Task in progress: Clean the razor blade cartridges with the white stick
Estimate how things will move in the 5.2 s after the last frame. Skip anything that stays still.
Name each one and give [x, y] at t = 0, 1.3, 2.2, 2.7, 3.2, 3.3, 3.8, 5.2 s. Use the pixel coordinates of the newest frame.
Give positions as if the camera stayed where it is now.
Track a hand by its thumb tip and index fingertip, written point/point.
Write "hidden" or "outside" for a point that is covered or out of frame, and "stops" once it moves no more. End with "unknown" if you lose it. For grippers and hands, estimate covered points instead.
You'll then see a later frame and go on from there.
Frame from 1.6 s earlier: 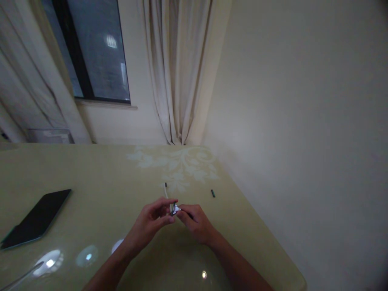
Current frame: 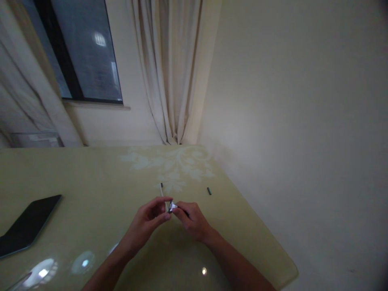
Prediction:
silver and black razor handle: [179, 209] [180, 204] [216, 183] [215, 183] [215, 185] [215, 185] hidden [218, 193]
white stick with dark brush tip: [163, 196] [163, 196] [169, 202] [189, 201] [194, 203] [194, 203] [210, 184] [181, 206]
dark green razor blade cartridge: [209, 191] [209, 191] [209, 191] [209, 191] [209, 191] [209, 191] hidden [169, 215]
left hand: [172, 214]/[172, 201] [169, 213]/[168, 198] [166, 204]/[162, 212] [186, 205]/[181, 214] [192, 206]/[185, 213] [193, 207]/[186, 213] [212, 192]/[206, 194] [172, 220]/[169, 206]
right hand: [172, 209]/[176, 220] [176, 205]/[176, 208] [214, 183]/[214, 183] [213, 184]/[212, 185] [213, 184]/[212, 187] [213, 184]/[213, 188] [209, 176]/[207, 186] [168, 210]/[169, 217]

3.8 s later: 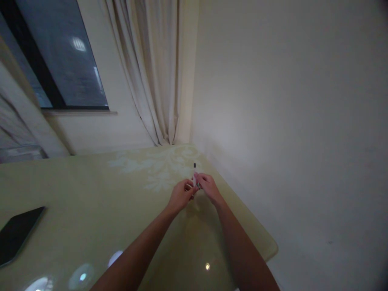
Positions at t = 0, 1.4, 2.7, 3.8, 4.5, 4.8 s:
white stick with dark brush tip: [195, 179] [164, 201] [160, 201] [158, 203] [157, 204] [160, 200]
dark green razor blade cartridge: hidden [158, 213] [150, 209] [150, 210] [151, 210] [151, 207]
left hand: [200, 186]/[195, 189] [161, 217]/[158, 205] [153, 212]/[151, 200] stops
right hand: [196, 172]/[196, 182] [156, 207]/[158, 215] [161, 206]/[155, 205] stops

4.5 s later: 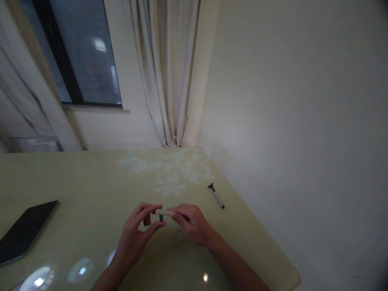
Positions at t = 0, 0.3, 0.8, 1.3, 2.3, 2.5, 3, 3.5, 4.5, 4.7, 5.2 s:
white stick with dark brush tip: [172, 213] [175, 208] [175, 207] [172, 178] [167, 181] [170, 178] [166, 185] [168, 183] [172, 178] [169, 182] [167, 185]
dark green razor blade cartridge: [161, 217] [161, 213] [161, 208] [158, 178] stops
left hand: [164, 219]/[162, 206] [164, 218]/[161, 203] [163, 210]/[162, 197] [161, 182]/[160, 172] [160, 181]/[160, 171] [160, 181]/[159, 171] [161, 181]/[160, 171] stops
right hand: [171, 214]/[164, 211] [172, 211]/[165, 209] [171, 207]/[166, 208] [169, 179]/[172, 189] [167, 180]/[167, 192] [168, 179]/[164, 188] [165, 180]/[167, 197] [167, 179]/[180, 193] stops

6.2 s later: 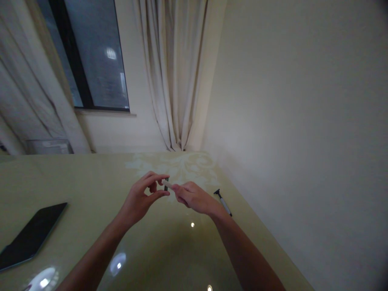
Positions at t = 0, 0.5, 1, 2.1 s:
right hand: [172, 184]/[184, 202] [173, 185]/[174, 209] [174, 183]/[177, 202] [170, 185]/[181, 200]

